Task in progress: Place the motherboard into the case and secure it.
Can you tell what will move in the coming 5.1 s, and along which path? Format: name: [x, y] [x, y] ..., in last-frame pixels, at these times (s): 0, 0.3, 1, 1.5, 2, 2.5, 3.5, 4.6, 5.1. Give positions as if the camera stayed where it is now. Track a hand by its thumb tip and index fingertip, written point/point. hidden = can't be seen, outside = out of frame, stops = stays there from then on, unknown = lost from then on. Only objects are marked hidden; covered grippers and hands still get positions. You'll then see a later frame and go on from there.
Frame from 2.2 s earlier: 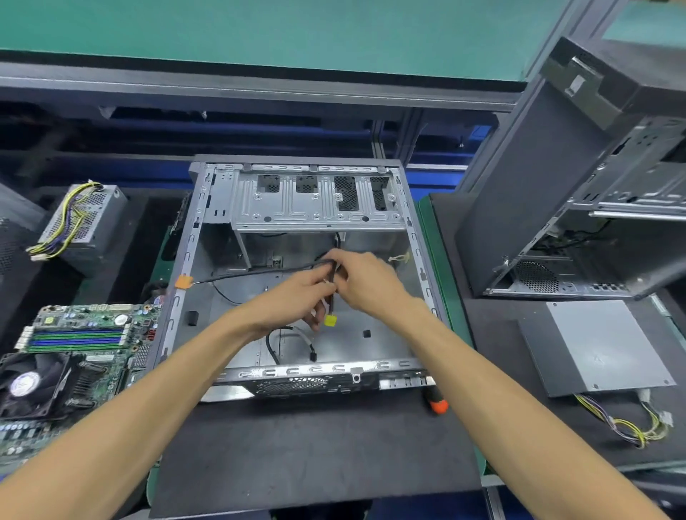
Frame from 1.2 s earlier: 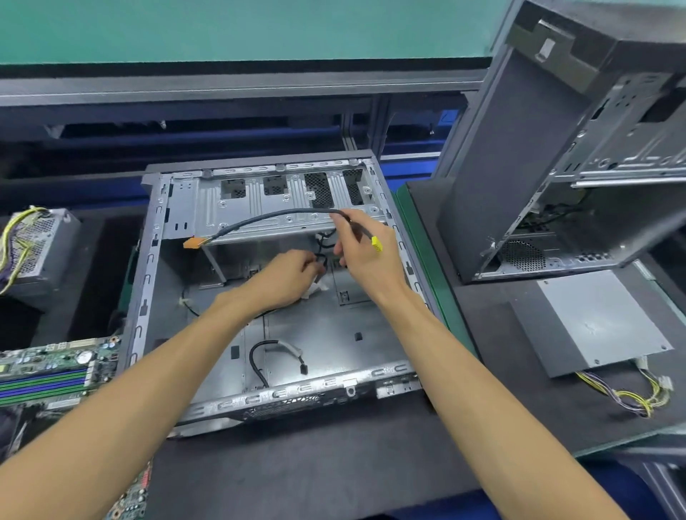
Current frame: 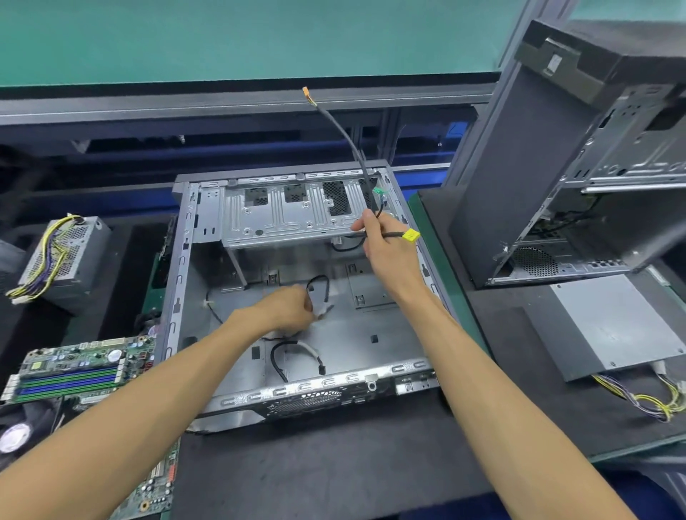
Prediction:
black cable bundle with orange and yellow plugs: [370, 193] [366, 200] [339, 207] [367, 198] [338, 206] [319, 232] [346, 196] [330, 200] [332, 200]
left hand: [303, 312]/[303, 316] [303, 235]/[314, 244] [333, 220]/[352, 226] [366, 263]/[370, 269] [309, 242]/[305, 257] [322, 165]/[337, 182] [352, 213]/[349, 213] [306, 219]/[317, 226] [303, 226]/[311, 233]
right hand: [367, 211]/[354, 231] [366, 210]/[351, 227] [351, 222]/[350, 224] [363, 211]/[354, 237] [338, 219]/[343, 243] [328, 227]/[340, 229] [346, 202]/[362, 196] [347, 208]/[345, 215] [348, 210]/[346, 192]

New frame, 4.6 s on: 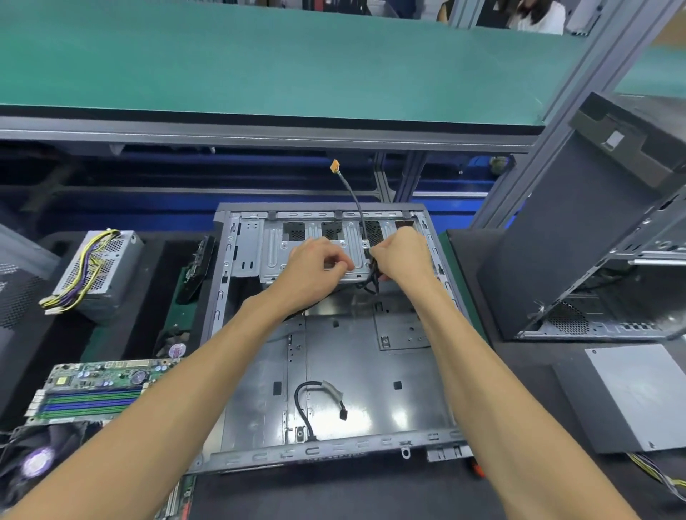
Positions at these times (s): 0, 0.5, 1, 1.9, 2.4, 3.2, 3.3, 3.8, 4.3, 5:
green motherboard with CPU fan: [86, 423] [86, 423] [86, 423] [86, 423] [86, 477] [113, 457] [112, 455] [106, 453] [28, 429] [204, 402]
left hand: [344, 261]/[354, 269] [341, 269]/[349, 276] [336, 252]/[349, 257] [14, 359]/[56, 342] outside [1, 472]/[47, 449] [2, 469]/[27, 450] outside/[5, 441] outside outside/[105, 338]
right hand: [384, 251]/[380, 257] [385, 255]/[386, 237] [387, 237]/[384, 233] [79, 308]/[65, 305] [51, 418]/[102, 397] [134, 439]/[195, 425] [135, 437]/[192, 427] [142, 422]/[199, 417] [70, 380]/[149, 361] [282, 339]/[315, 374]

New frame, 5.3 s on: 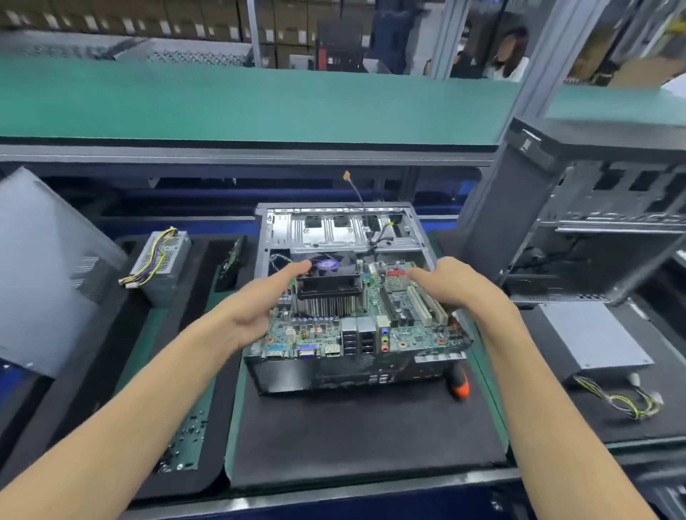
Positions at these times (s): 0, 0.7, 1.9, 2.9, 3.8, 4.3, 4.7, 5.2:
green motherboard with CPU fan: [356, 308] [372, 315] [371, 316] [366, 311] [371, 302] [371, 303] [372, 307] [371, 311]
short black cable with white sleeve: [327, 335] [327, 335] [327, 335] [327, 335] [329, 343] [316, 347] [310, 347] [321, 319]
left hand: [317, 263]/[305, 262] [345, 278]/[332, 290] [353, 280]/[338, 286] [346, 288]/[332, 294] [326, 292]/[330, 322] [321, 324]/[318, 335] [309, 332]/[311, 337] [335, 301]/[336, 294]
right hand: [408, 267]/[431, 281] [421, 287]/[421, 301] [398, 293]/[422, 282] [371, 283]/[375, 269] [354, 287]/[361, 269] [354, 290]/[361, 269] [356, 296]/[368, 264] [356, 305]/[364, 270]

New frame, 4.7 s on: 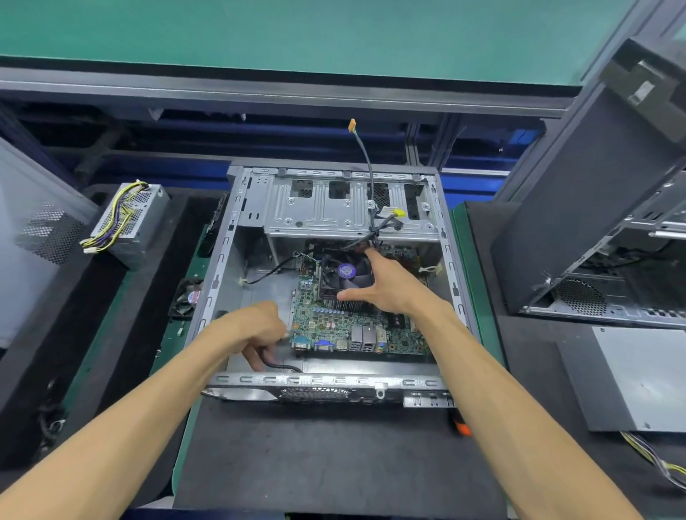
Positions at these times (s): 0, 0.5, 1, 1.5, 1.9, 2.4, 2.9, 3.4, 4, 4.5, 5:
short black cable with white sleeve: [268, 361] [279, 334] [289, 329] [291, 335] [284, 356] [293, 359] stops
left hand: [271, 338]/[275, 342] [306, 303]/[309, 295] [315, 306]/[329, 296] [320, 315]/[335, 307] [319, 335]/[317, 339] stops
right hand: [336, 297]/[362, 250] [336, 308]/[355, 258] [338, 312]/[355, 258] [337, 312]/[354, 259] [336, 314]/[353, 259] stops

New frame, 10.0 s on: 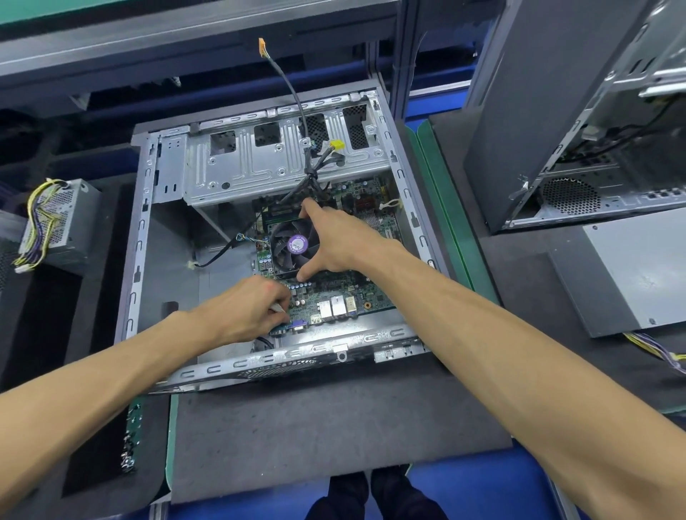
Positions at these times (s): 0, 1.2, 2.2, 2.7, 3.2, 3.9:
left hand: [289, 315]/[277, 315] [282, 312]/[276, 311] [275, 309]/[270, 312] [276, 308]/[275, 308] stops

